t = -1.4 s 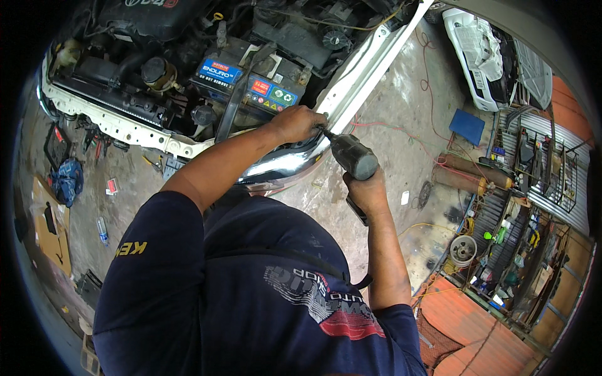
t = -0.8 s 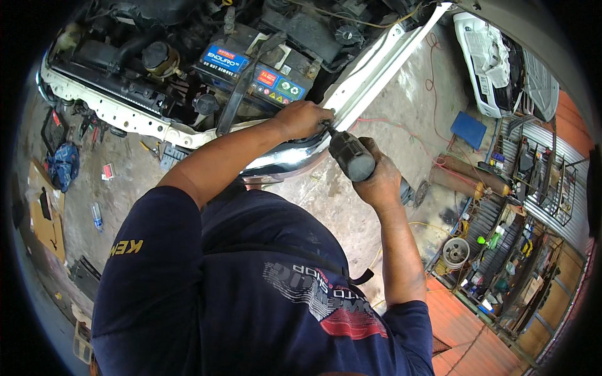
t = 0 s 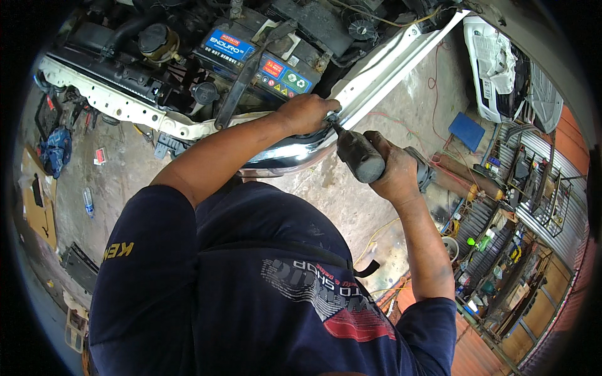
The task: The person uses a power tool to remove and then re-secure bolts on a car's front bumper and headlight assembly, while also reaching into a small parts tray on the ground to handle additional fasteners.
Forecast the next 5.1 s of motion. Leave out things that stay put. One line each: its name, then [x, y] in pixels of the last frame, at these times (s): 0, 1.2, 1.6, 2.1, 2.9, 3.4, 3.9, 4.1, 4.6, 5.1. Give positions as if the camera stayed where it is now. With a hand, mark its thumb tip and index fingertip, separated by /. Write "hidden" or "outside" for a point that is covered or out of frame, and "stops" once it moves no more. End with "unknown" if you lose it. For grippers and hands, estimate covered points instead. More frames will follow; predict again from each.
grey cordless impact wrench: [363, 158] [389, 171] [375, 222] [344, 214] [301, 161] [301, 162] [293, 155] [287, 160] [295, 163] [325, 154]
deep steel socket: hidden [297, 103] [272, 199] [312, 215] [271, 169] [278, 167] [266, 167] [262, 166] [252, 171] [242, 176]
screwdriver bit with adapter: [337, 127] [353, 135] [348, 198] [322, 207] [278, 157] [280, 156] [278, 146] [271, 158] [279, 167] hidden
left hand: [324, 123]/[335, 110] [304, 115]/[305, 106] [288, 184]/[279, 189] [322, 207]/[319, 204] [274, 158]/[275, 157] [281, 156]/[282, 156] [270, 157]/[271, 154] [266, 160]/[266, 158] [283, 172]/[278, 174] [248, 180]/[242, 180]
right hand: [366, 160]/[368, 138] [395, 182]/[395, 154] [368, 234]/[374, 218] [343, 226]/[342, 208] [299, 170]/[297, 160] [299, 170]/[298, 161] [293, 163]/[294, 151] [289, 169]/[288, 156] [298, 172]/[292, 159] [327, 157]/[325, 146]

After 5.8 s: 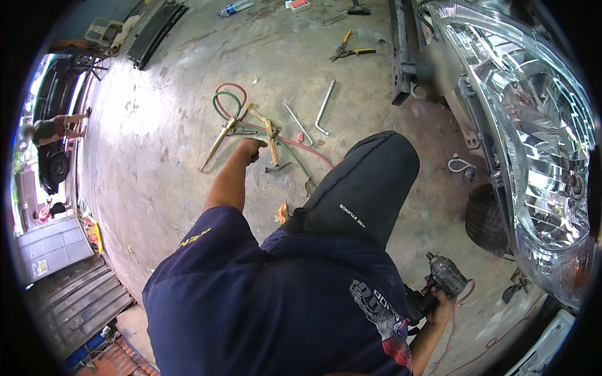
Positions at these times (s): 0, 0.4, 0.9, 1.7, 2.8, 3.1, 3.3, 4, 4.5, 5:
grey cordless impact wrench: [440, 281] [437, 266] [426, 279] [421, 298] [429, 308] [424, 299] [435, 300] [473, 299] stops
deep steel socket: [333, 165] [304, 151] [403, 219] [451, 253] [451, 266] [451, 254] [466, 259] [503, 266] stops
left hand: [265, 140]/[262, 147] [319, 143]/[330, 137] [418, 208]/[423, 203] [463, 251]/[461, 244] [478, 239]/[470, 248] [476, 252]/[470, 262] [480, 237]/[481, 236] [502, 231]/[504, 214] [504, 237]/[508, 220] [503, 238]/[510, 222]
right hand: [433, 288]/[440, 274] [429, 273]/[437, 257] [413, 285]/[431, 272] [408, 291]/[442, 287] [416, 308]/[429, 303] [413, 296]/[425, 291] [424, 298]/[433, 292] [468, 299]/[477, 288] [469, 294]/[477, 284] [468, 294]/[477, 285]

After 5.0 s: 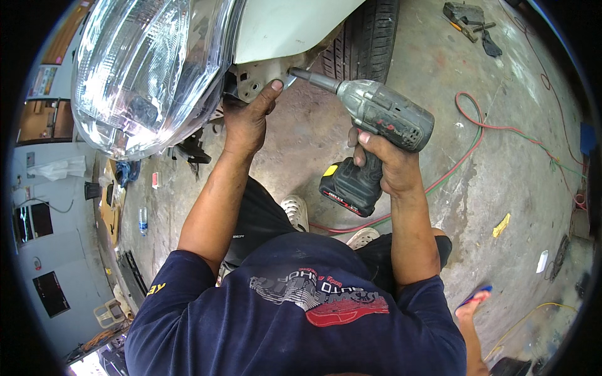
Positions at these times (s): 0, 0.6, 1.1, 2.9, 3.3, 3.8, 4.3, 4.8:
grey cordless impact wrench: [380, 129] [381, 130] [379, 131] [385, 139] [389, 137] [402, 147] [383, 146] [365, 140]
deep steel socket: [314, 79] [315, 81] [313, 81] [327, 84] [327, 87] [337, 106] [307, 113] [292, 98]
left hand: [278, 84]/[263, 76] [278, 87]/[268, 85] [276, 88]/[248, 70] [295, 70]/[313, 76] [294, 74]/[311, 75] [300, 96]/[314, 87] [265, 107]/[286, 94] [252, 112]/[246, 99]
right hand: [362, 137]/[359, 117] [362, 146]/[367, 122] [359, 147]/[363, 127] [365, 152]/[370, 126] [366, 154]/[371, 131] [385, 163]/[391, 135] [364, 170]/[368, 142] [346, 161]/[347, 136]

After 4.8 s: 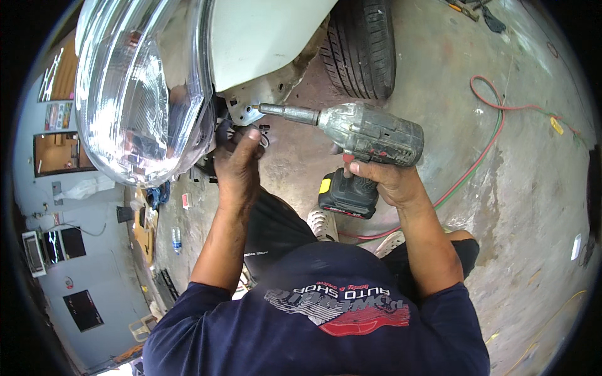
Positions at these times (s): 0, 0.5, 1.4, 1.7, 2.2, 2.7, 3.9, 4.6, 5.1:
grey cordless impact wrench: [370, 144] [356, 147] [345, 167] [334, 185] [353, 139] [341, 175] [338, 185] [343, 173] [342, 169]
deep steel socket: [289, 113] [274, 117] [263, 123] [262, 125] [276, 114] [262, 125] [264, 127] [272, 126] [274, 126]
left hand: [252, 132]/[246, 120] [236, 119]/[222, 102] [223, 126]/[215, 104] [240, 132]/[224, 106] [236, 123]/[214, 99] [240, 125]/[233, 105] [246, 128]/[245, 110] [253, 122]/[243, 102] [257, 117]/[245, 100]
right hand: [352, 169]/[351, 143] [342, 172]/[342, 145] [336, 201]/[329, 164] [333, 198]/[330, 156] [342, 169]/[331, 142] [331, 196]/[322, 150] [328, 212]/[321, 148] [328, 196]/[324, 150] [334, 186]/[326, 157]

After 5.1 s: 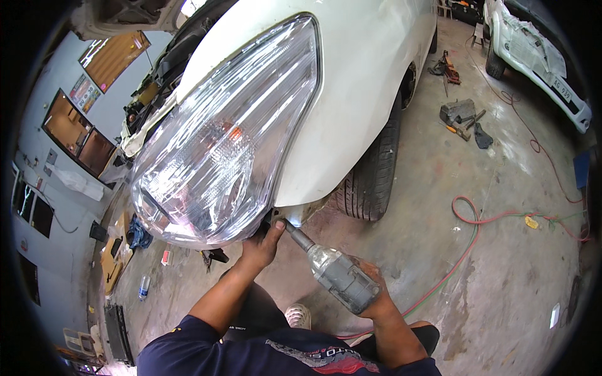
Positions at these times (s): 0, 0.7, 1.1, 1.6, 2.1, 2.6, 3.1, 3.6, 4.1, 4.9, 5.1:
grey cordless impact wrench: [342, 278] [348, 282] [356, 302] [400, 276] [398, 275] [391, 274] [384, 278] [384, 289] [391, 287] [392, 262] [387, 260]
deep steel socket: [298, 236] [299, 241] [302, 254] [357, 257] [358, 253] [350, 246] [349, 237] [354, 253] [351, 253] [354, 249] [355, 249]
left hand: [283, 223]/[274, 204] [283, 222]/[272, 204] [280, 227]/[277, 218] [311, 234]/[322, 230] [313, 224]/[327, 224] [313, 224]/[329, 212] [305, 222]/[315, 208] [283, 216]/[303, 212] [281, 194]/[299, 182] [289, 201]/[301, 186] [287, 202]/[298, 186]
right hand: [333, 289]/[332, 268] [335, 290]/[334, 262] [353, 288]/[354, 265] [385, 294]/[394, 266] [374, 292]/[387, 263] [370, 283]/[368, 262] [370, 279]/[363, 255] [377, 289]/[375, 271] [371, 292]/[369, 273] [371, 296]/[370, 279] [372, 296]/[373, 280]

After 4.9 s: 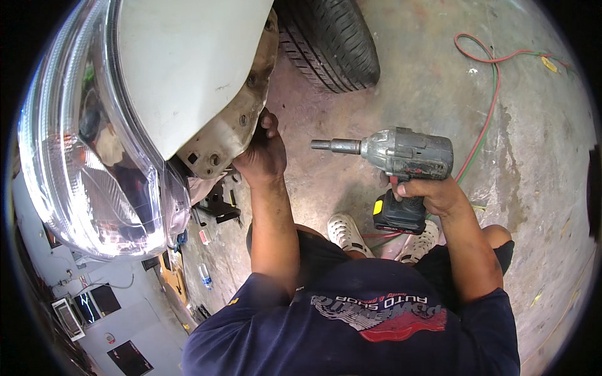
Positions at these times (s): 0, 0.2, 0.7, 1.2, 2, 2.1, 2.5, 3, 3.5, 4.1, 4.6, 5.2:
grey cordless impact wrench: [407, 165] [396, 158] [416, 177] [452, 182] [392, 185] [399, 194] [401, 207] stops
deep steel socket: [336, 146] [338, 145] [343, 152] [341, 143] [351, 191] [364, 188] [314, 209] [314, 209] [314, 209] hidden hidden hidden
left hand: [221, 126]/[233, 96] [222, 129]/[231, 99] [221, 129]/[240, 98] [248, 161]/[237, 117] [262, 119]/[245, 114] [270, 118]/[250, 109] [283, 114]/[272, 99] [286, 122]/[274, 108] [284, 125]/[258, 108] [267, 131]/[243, 115] [242, 174]/[227, 132] [229, 176]/[229, 130]
right hand: [402, 194]/[393, 170] [405, 193]/[397, 169] [405, 194]/[395, 170] [397, 189]/[384, 161] [397, 185]/[397, 170] [405, 193]/[403, 177] [429, 177]/[423, 170] unknown

